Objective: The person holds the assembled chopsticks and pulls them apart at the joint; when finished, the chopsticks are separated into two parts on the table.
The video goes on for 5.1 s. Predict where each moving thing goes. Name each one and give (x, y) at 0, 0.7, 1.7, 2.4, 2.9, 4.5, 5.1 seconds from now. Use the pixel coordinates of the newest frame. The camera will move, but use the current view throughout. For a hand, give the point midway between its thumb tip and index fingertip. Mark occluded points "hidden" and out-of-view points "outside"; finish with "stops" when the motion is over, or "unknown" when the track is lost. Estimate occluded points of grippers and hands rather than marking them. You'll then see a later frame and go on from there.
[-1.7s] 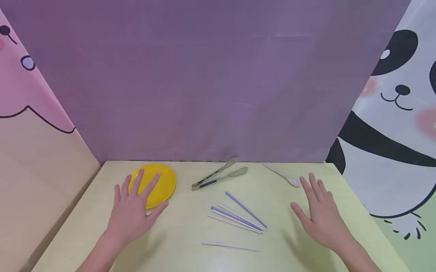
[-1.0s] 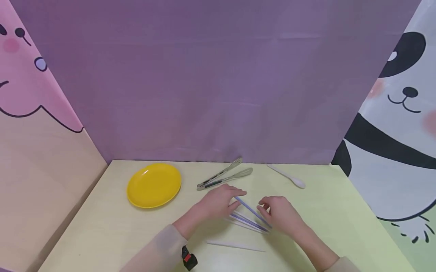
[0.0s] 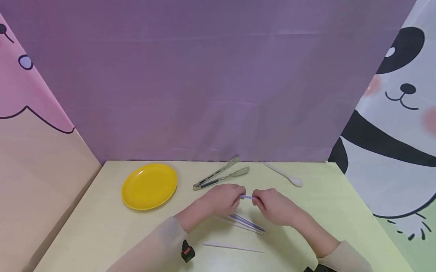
purple chopstick handle half: (240, 196) (225, 208) (232, 212) (236, 206) (234, 207) (195, 189) (177, 186)
purple chopstick tip half: (254, 198) (235, 209) (242, 213) (244, 207) (239, 208) (283, 185) (308, 187)
left hand: (249, 196) (229, 210) (234, 215) (235, 208) (235, 209) (200, 196) (183, 195)
right hand: (261, 201) (248, 212) (256, 217) (256, 210) (253, 209) (293, 192) (314, 192)

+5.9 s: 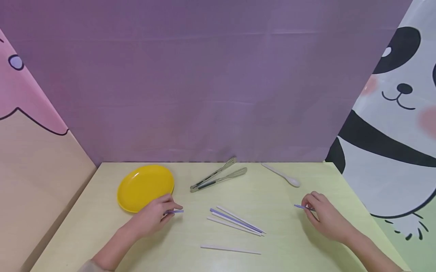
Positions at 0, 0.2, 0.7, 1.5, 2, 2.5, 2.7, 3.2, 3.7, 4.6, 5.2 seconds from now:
purple chopstick handle half: (174, 212) (175, 214) (176, 218) (165, 218) stops
purple chopstick tip half: (305, 208) (302, 212) (297, 215) (301, 221) stops
pale pink chopstick tip half: (250, 224) (250, 224) (250, 224) (250, 224) (250, 224) (250, 224) (250, 224) (242, 220) (245, 217) (239, 207) (236, 208)
left hand: (188, 209) (188, 213) (191, 218) (192, 217) (222, 200) (242, 202) (244, 205) (242, 211) (242, 211) (239, 208) (235, 210)
right hand: (308, 206) (305, 210) (303, 214) (304, 216) (278, 209) (260, 210) (257, 211) (252, 216) (254, 213) (250, 210) (249, 211)

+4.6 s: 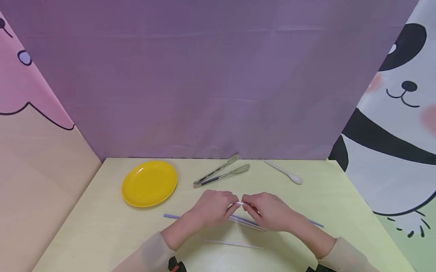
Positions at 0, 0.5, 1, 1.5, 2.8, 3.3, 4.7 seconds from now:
pale pink chopstick handle half: (237, 202) (236, 204) (239, 200) (208, 178) (176, 207) (177, 219) hidden
pale pink chopstick tip half: (244, 203) (241, 205) (244, 201) (279, 178) (308, 202) (301, 215) hidden
left hand: (243, 204) (239, 206) (242, 203) (216, 184) (188, 207) (190, 219) (209, 208)
right hand: (254, 207) (253, 208) (256, 204) (281, 186) (311, 203) (307, 214) (287, 207)

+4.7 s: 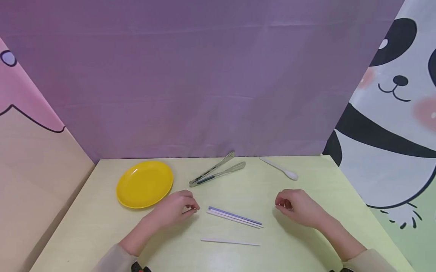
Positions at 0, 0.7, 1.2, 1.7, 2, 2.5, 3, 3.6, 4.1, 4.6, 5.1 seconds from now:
purple chopstick handle half: (219, 211) (219, 211) (224, 215) (227, 214) (228, 215) (233, 200) (238, 195) (242, 200) (243, 207) (243, 203) (234, 211)
purple chopstick tip half: (246, 219) (246, 219) (242, 218) (244, 215) (244, 215) (244, 199) (243, 193) (246, 196) (249, 202) (245, 198) (234, 204)
left hand: (206, 209) (234, 205) (235, 210) (236, 209) (236, 209) (239, 199) (245, 194) (245, 199) (246, 203) (241, 198) (233, 204)
right hand: (283, 204) (257, 206) (250, 213) (252, 212) (253, 210) (251, 198) (254, 197) (256, 200) (260, 205) (259, 199) (250, 207)

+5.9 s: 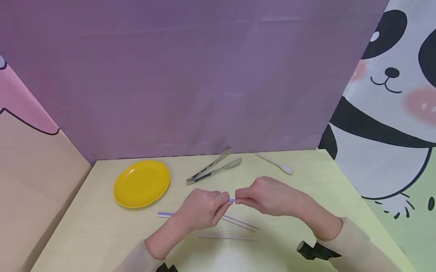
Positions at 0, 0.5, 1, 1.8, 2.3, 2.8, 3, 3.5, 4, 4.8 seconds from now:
purple chopstick handle half: (230, 200) (226, 192) (190, 202) (169, 208) (161, 217) (163, 216) (165, 214) (173, 211) (171, 211) (166, 211)
purple chopstick tip half: (235, 200) (238, 197) (275, 173) (298, 195) (295, 206) (292, 210) (290, 211) (292, 210) (295, 211) (300, 214)
right hand: (251, 201) (253, 198) (285, 181) (302, 196) (301, 202) (298, 209) (297, 210) (299, 209) (284, 208) (250, 213)

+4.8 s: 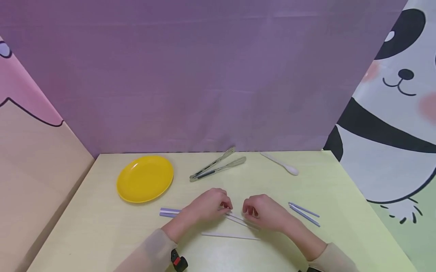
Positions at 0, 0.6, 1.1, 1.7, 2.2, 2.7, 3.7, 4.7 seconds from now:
pale pink chopstick handle half: (230, 214) (231, 213) (233, 200) (235, 196) (239, 198) (195, 180) (177, 213) (178, 219)
pale pink chopstick tip half: (245, 221) (243, 216) (244, 203) (243, 198) (246, 198) (296, 175) (306, 201) (298, 212)
left hand: (238, 207) (237, 210) (240, 201) (238, 201) (240, 202) (202, 186) (186, 212) (185, 218)
right hand: (254, 212) (253, 214) (254, 204) (255, 201) (257, 201) (301, 181) (308, 200) (303, 212)

